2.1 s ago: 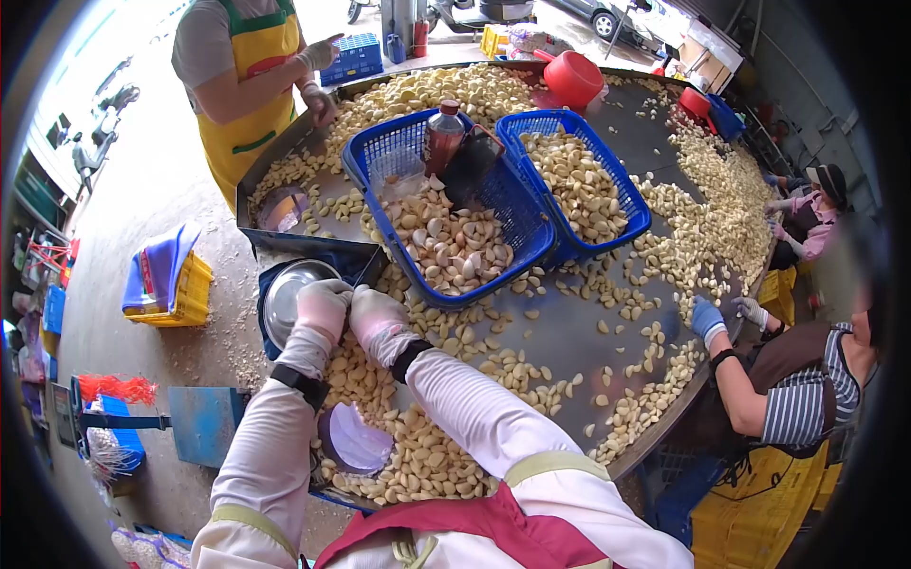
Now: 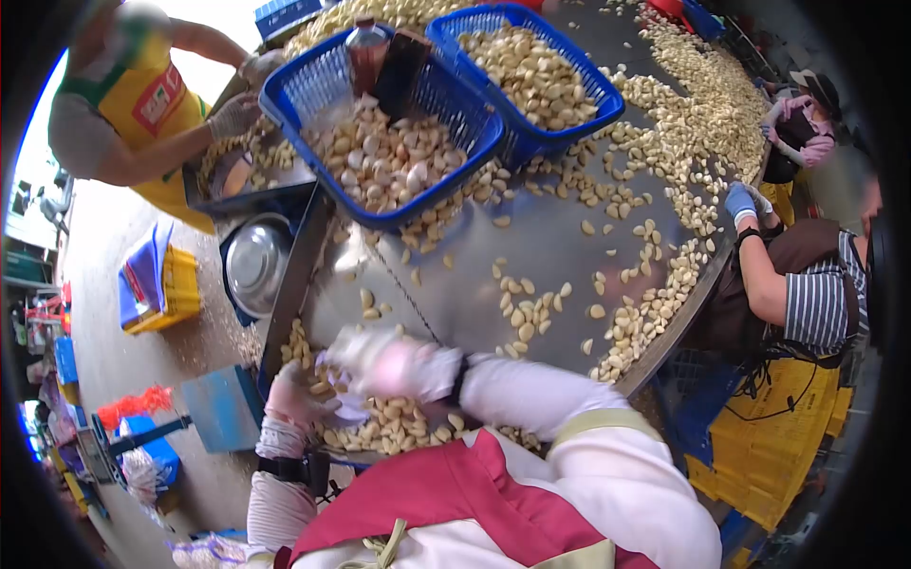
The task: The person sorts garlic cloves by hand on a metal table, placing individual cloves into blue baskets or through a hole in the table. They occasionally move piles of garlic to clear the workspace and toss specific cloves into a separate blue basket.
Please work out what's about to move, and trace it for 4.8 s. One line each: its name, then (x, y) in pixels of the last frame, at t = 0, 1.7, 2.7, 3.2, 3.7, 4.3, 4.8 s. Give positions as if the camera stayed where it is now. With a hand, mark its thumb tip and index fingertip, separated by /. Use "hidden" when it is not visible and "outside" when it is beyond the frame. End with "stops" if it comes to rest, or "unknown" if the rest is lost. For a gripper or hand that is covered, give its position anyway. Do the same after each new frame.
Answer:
pile of peeled garlic cloves: (387, 420) (404, 319) (386, 304) stops
left hand: (297, 361)/(317, 362) (367, 355)/(367, 334) (407, 351)/(406, 343) (353, 300)/(345, 288) (386, 309)/(386, 300) (399, 350)/(392, 363) (261, 327)/(274, 329)
right hand: (363, 372)/(343, 349) (501, 358)/(500, 333) (408, 339)/(419, 345) (320, 358)/(308, 337) (385, 316)/(386, 307) (402, 374)/(396, 366) (390, 356)/(393, 350)

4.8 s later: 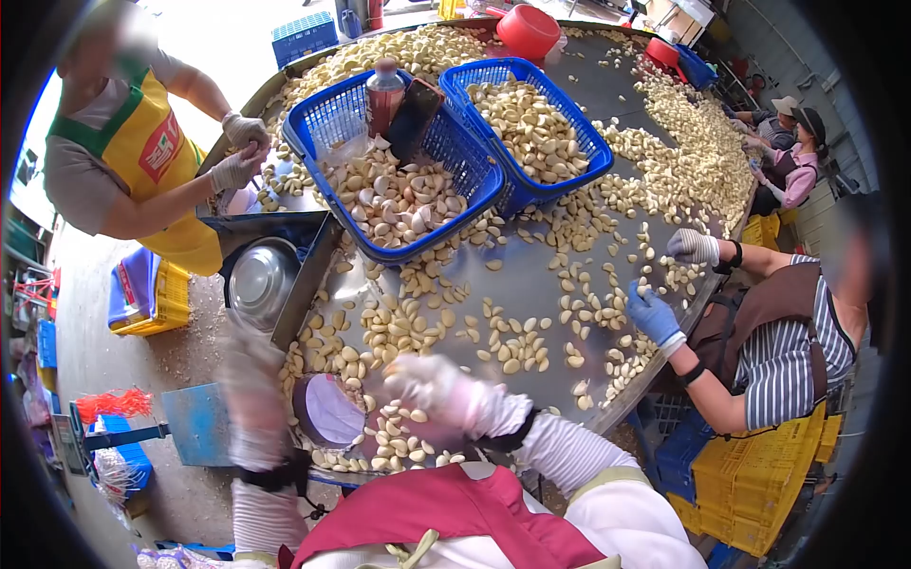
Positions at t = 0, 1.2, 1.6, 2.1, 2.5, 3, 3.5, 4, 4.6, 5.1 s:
pile of peeled garlic cloves: (396, 330) (419, 328) (451, 317) (451, 317) (451, 317) (451, 317) (451, 317) (484, 336) (440, 355) (434, 379)
left hand: (269, 345)/(281, 348) (414, 342)/(401, 307) (392, 331)/(383, 300) (391, 331)/(382, 299) (389, 329)/(382, 297) (398, 328)/(375, 297) (401, 319)/(377, 292) (443, 322)/(429, 284) (385, 332)/(365, 293) (439, 359)/(442, 364)
right hand: (391, 381)/(391, 377) (480, 315)/(483, 295) (547, 141)/(560, 115) (489, 245)/(499, 240) (481, 231)/(489, 215) (572, 206)/(579, 208) (567, 178)/(574, 171) (555, 280)/(568, 255) (469, 308)/(472, 290) (443, 361)/(453, 366)

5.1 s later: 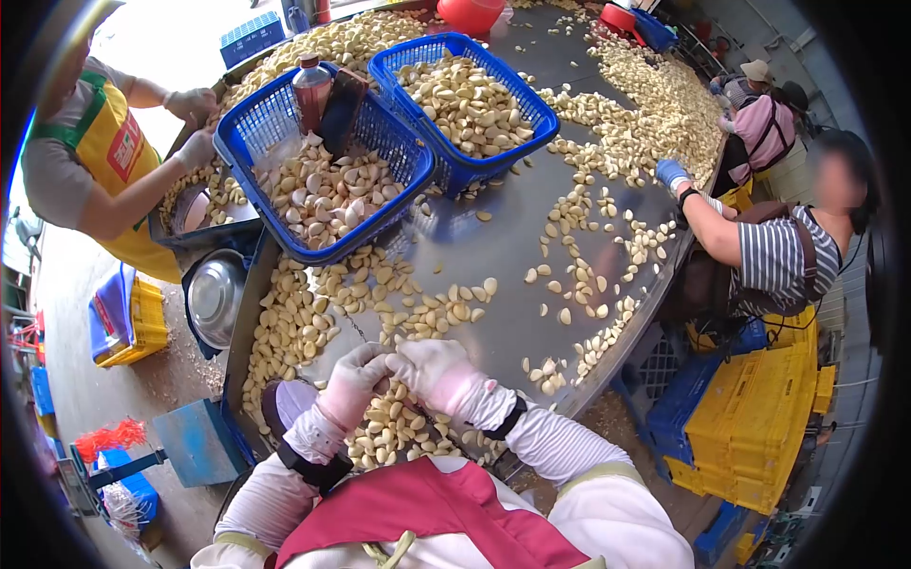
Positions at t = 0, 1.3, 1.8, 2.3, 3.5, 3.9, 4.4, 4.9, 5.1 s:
left hand: (387, 355)/(392, 359) (367, 310)/(364, 305) (391, 333)/(388, 326) (389, 317)/(382, 307) (438, 380)/(433, 374) (440, 413)/(441, 385) (371, 377)/(377, 347) (435, 406)/(432, 405) (434, 382)/(433, 373)
right hand: (390, 356)/(404, 360) (387, 282)/(384, 281) (406, 317)/(402, 318) (422, 341)/(419, 343) (438, 366)/(447, 366) (546, 444)/(541, 439) (445, 345)/(443, 332) (447, 354)/(447, 350) (435, 355)/(431, 370)

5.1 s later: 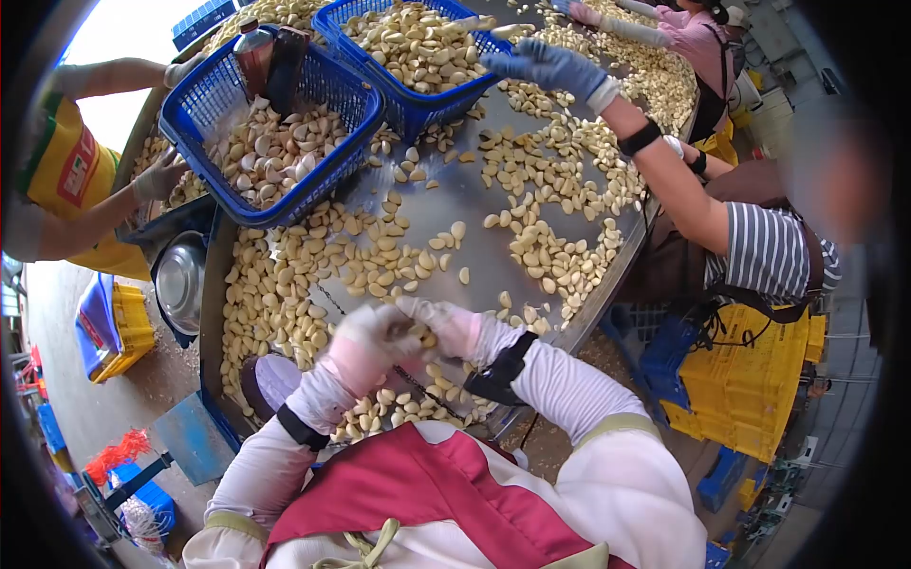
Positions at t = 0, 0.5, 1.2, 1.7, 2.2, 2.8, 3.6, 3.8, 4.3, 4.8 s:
pile of peeled garlic cloves: (306, 292) (306, 292) (306, 292) (306, 292) (306, 292) (278, 273) (340, 405) (340, 405) (340, 405) (361, 352)
left hand: (404, 338)/(403, 328) (328, 422)/(320, 422) (313, 413)/(310, 404) (306, 376)/(304, 369) (291, 373)/(292, 367) (275, 321)/(253, 274) (282, 354)/(278, 346) (271, 337)/(266, 335) (312, 329)/(305, 314) (321, 322)/(312, 298)
right hand: (403, 309)/(401, 325) (418, 380)/(416, 366) (367, 365)/(366, 357) (343, 371)/(341, 369) (322, 324)/(329, 322) (373, 282)/(358, 228) (271, 253)/(272, 238) (310, 279)/(310, 270) (473, 127)/(487, 99) (398, 333)/(394, 289)

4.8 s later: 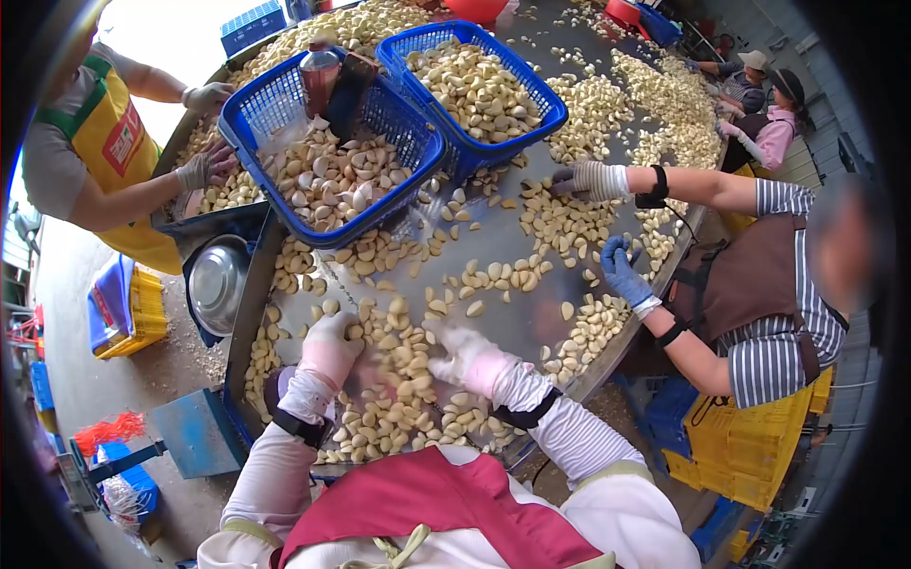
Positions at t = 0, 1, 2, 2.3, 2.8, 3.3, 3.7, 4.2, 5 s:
pile of peeled garlic cloves: (399, 377) (386, 379) (365, 307) (397, 307) (403, 296) (403, 296) (403, 296) (403, 296) (382, 292)
left hand: (358, 344)/(351, 320) (390, 401)/(393, 391) (364, 321)/(335, 280) (374, 328)/(361, 285) (372, 326)/(360, 282) (372, 324)/(358, 281) (372, 325)/(359, 282) (371, 324)/(358, 282) (417, 361)/(414, 320)
right hand: (434, 363)/(433, 322) (419, 428)/(413, 372) (482, 276)/(509, 239) (527, 242)/(536, 219) (506, 259)/(509, 256) (506, 216)/(506, 208) (520, 227)/(516, 210) (514, 268)/(512, 260) (432, 341)/(429, 336)

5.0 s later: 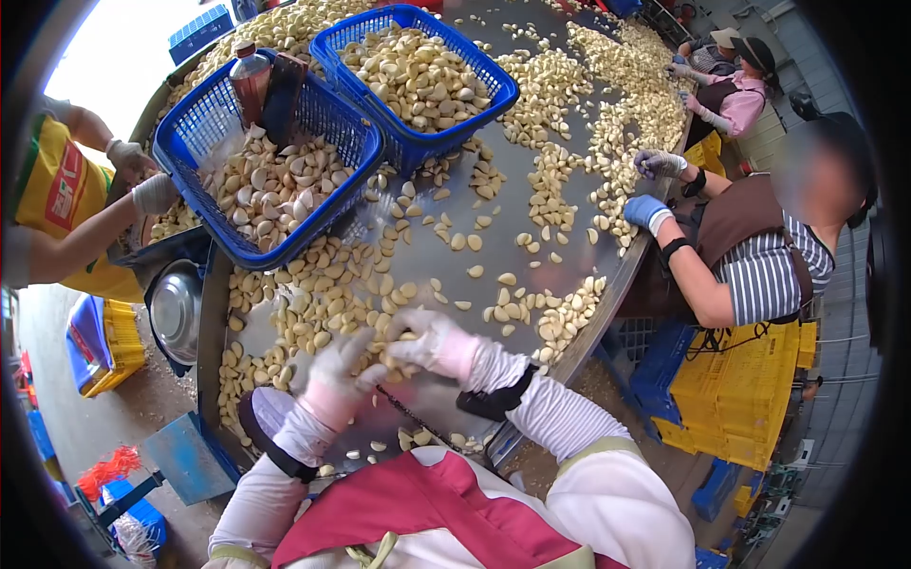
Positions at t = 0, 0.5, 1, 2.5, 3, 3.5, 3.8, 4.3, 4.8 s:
pile of peeled garlic cloves: (327, 310) (317, 331) (317, 331) (317, 331) (321, 314) (318, 392) (307, 398) (304, 409) (304, 409)
left hand: (379, 373)/(370, 330) (342, 356)/(360, 346) (285, 330)/(281, 311) (343, 378)/(339, 369) (284, 306)/(254, 271) (284, 397)/(290, 401) (320, 392)/(318, 375) (332, 398)/(330, 390) (189, 289)/(184, 277)
right hand: (391, 351)/(388, 346) (350, 351)/(359, 372) (506, 400)/(503, 402) (360, 165)/(366, 129) (360, 244)/(366, 222) (380, 391)/(320, 352) (358, 377)/(323, 332) (336, 377)/(331, 364) (211, 288)/(218, 279)

